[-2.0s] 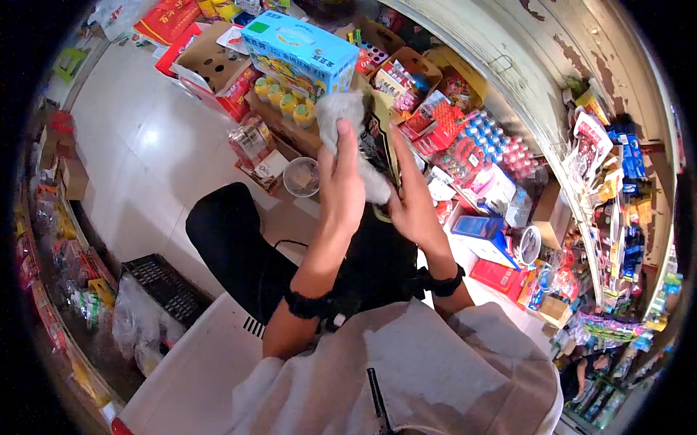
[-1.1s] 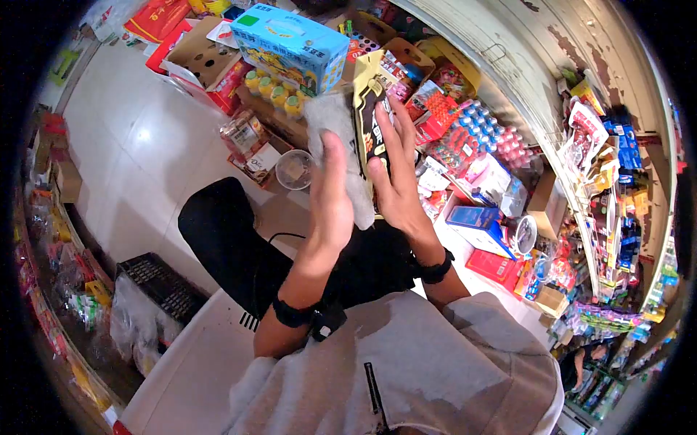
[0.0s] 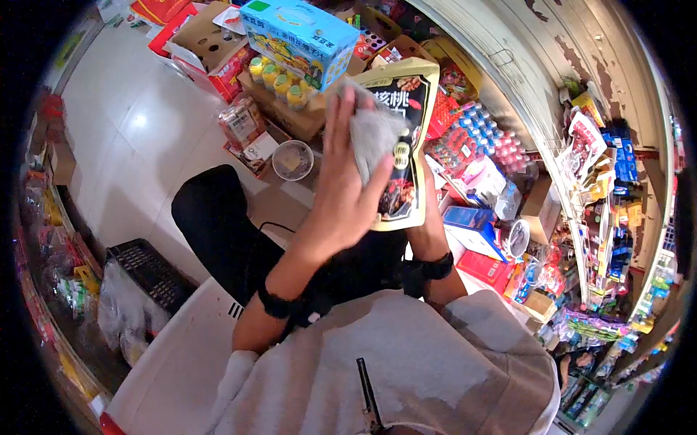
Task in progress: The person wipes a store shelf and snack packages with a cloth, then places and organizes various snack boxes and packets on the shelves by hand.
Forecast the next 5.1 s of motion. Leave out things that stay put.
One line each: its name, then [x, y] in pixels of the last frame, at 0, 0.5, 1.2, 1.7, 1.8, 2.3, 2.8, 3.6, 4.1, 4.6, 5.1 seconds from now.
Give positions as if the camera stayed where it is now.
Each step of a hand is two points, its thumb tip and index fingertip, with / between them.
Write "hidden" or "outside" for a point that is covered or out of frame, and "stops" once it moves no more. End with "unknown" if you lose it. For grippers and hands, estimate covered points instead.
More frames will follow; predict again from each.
gray cleaning cloth: [372, 130] [367, 171] [313, 169] [294, 132] [289, 115] [315, 107] [369, 165] [298, 172] [287, 122] [293, 120] [293, 114]
black and gold snack pouch: [401, 141] [400, 123] [403, 93] [339, 136] [346, 140] [345, 106] [371, 89] [378, 97] [553, 22] outside outside
left hand: [388, 157]/[362, 102] [387, 197]/[378, 158] [299, 157]/[304, 144] [291, 115]/[324, 108] [294, 103]/[321, 98] [336, 121]/[340, 109] [399, 204]/[383, 147] [321, 173]/[309, 145] [281, 115]/[284, 105] [287, 118]/[284, 114] [288, 112]/[287, 108]
right hand: [414, 139]/[390, 128] [426, 124]/[406, 107] [390, 135]/[407, 104] [352, 184]/[354, 143] [352, 194]/[351, 153] [364, 165]/[351, 127] [400, 110]/[400, 77] [386, 126]/[404, 90] [550, 41]/[568, 37] outside [519, 5]/[524, 4]

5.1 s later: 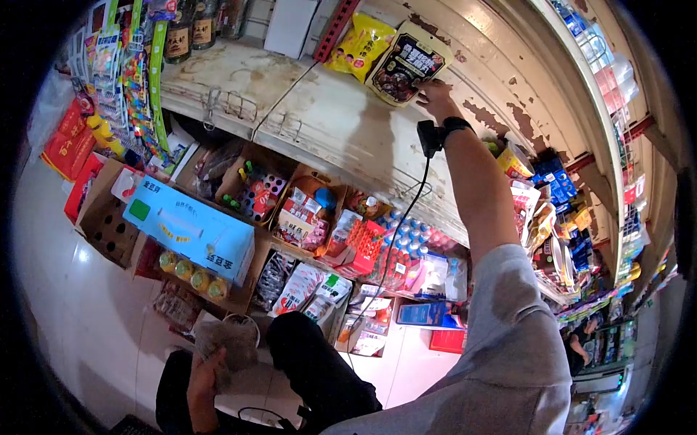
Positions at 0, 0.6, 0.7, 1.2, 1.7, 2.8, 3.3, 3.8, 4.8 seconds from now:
gray cleaning cloth: [227, 345] [224, 364] [220, 371] [199, 401] [175, 368] [177, 362] stops
red display box of silver snack packets: [273, 279] [273, 279] [273, 279] [273, 279] [273, 279] [273, 279] [264, 295] [264, 297] [273, 288]
left hand: [223, 350]/[217, 335] [204, 365]/[207, 356] [200, 375]/[203, 363] [174, 410]/[173, 390] [151, 371]/[155, 360] [155, 367]/[153, 358] [149, 365]/[152, 357] [148, 366]/[151, 358] [164, 368]/[155, 352]
right hand: [418, 83]/[423, 78] [458, 176]/[444, 169] [461, 228]/[446, 221] [323, 320]/[316, 324] [283, 288]/[289, 281] [281, 281]/[286, 280] [276, 286]/[284, 288] [276, 285]/[283, 281] [289, 278]/[287, 270]

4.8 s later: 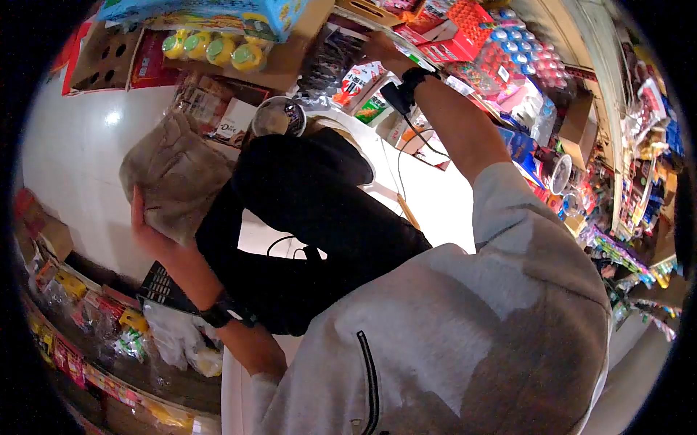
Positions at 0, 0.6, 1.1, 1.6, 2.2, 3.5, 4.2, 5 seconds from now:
gray cleaning cloth: [174, 176] [194, 174] [217, 135] [195, 139] [204, 127] hidden hidden hidden
red display box of silver snack packets: [330, 60] [413, 90] [603, 19] hidden hidden hidden hidden hidden
left hand: [152, 196]/[148, 175] [155, 194]/[162, 163] [165, 144]/[183, 110] [145, 148]/[163, 118] [156, 131]/[178, 104] unknown
right hand: [355, 48]/[352, 39] [452, 81]/[454, 80] unknown

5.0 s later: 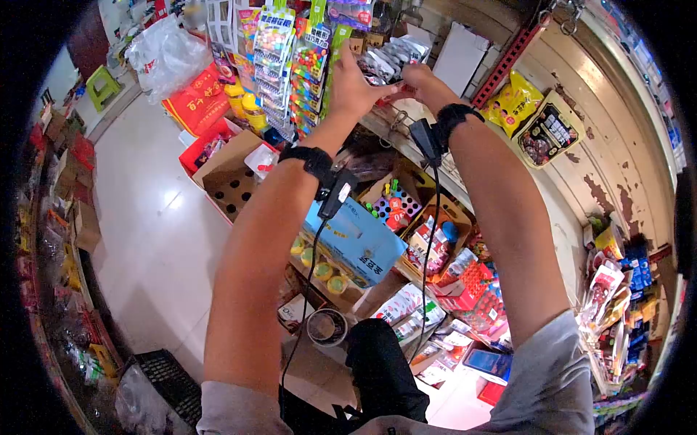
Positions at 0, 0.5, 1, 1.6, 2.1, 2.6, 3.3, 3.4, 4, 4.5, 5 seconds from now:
white display box of red-and-white snack packets: [401, 307] [401, 307] [401, 307] [401, 307] [401, 307] [401, 307] [401, 307] [401, 307] [385, 319] [396, 309] [430, 279]
small silver snack packet: hidden hidden hidden hidden [357, 323] [362, 327] [362, 340] [363, 337] hidden hidden hidden
left hand: [396, 88]/[351, 42] [389, 94]/[345, 61] [286, 326]/[310, 290] [360, 341]/[362, 335] [326, 337]/[327, 331] [329, 336]/[329, 327] [364, 330]/[358, 318] [366, 325]/[359, 318] [356, 333]/[355, 323] [355, 349]/[362, 333] [378, 350]/[381, 321]
right hand: [399, 69]/[397, 72] [395, 63]/[393, 70] [476, 248]/[465, 252] [391, 339]/[391, 336] [355, 337]/[362, 324] [375, 333]/[372, 329] [367, 333]/[365, 329] [368, 335]/[366, 330] [389, 330]/[386, 330] [406, 335]/[408, 325] [442, 321]/[444, 308]

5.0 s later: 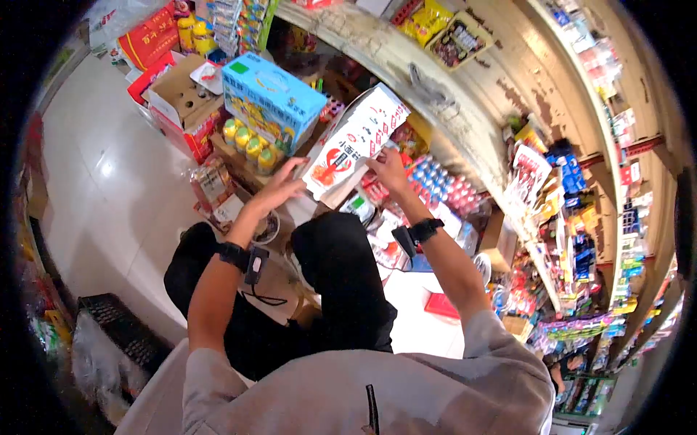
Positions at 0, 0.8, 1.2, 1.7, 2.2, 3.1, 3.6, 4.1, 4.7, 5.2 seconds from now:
white display box of red-and-white snack packets: [352, 145] [368, 16] outside outside outside outside stops
left hand: [305, 183]/[307, 160] [319, 11]/[317, 15] outside outside outside [327, 17]/[328, 6] [337, 12]/[336, 5] [308, 23]/[304, 14] [332, 6]/outside [313, 2]/outside
right hand: [364, 161]/[365, 152] [399, 7]/[388, 12] outside outside outside [368, 3]/[367, 3] [370, 5]/[367, 5] [367, 6]/[369, 5] [362, 4]/outside [363, 5]/outside

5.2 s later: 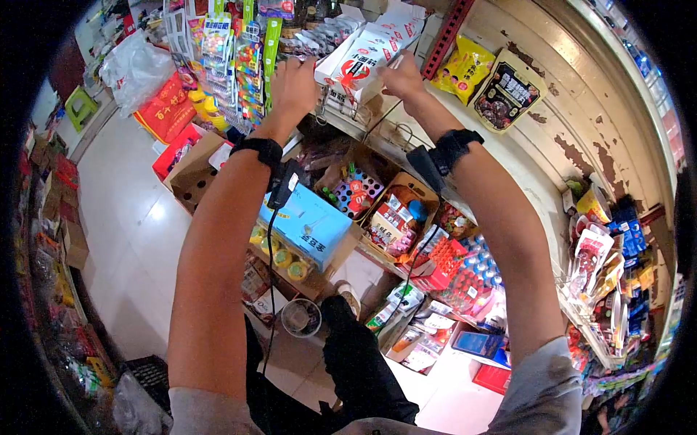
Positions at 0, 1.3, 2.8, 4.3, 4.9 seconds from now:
left hand: [309, 79]/[311, 63] [316, 90]/[312, 79] [367, 337]/[369, 334] [343, 328]/[349, 328] [351, 354]/[357, 352]
right hand: [379, 69]/[400, 54] [399, 123]/[398, 106] [402, 319]/[412, 311] [406, 315]/[404, 313] [406, 325]/[403, 325]

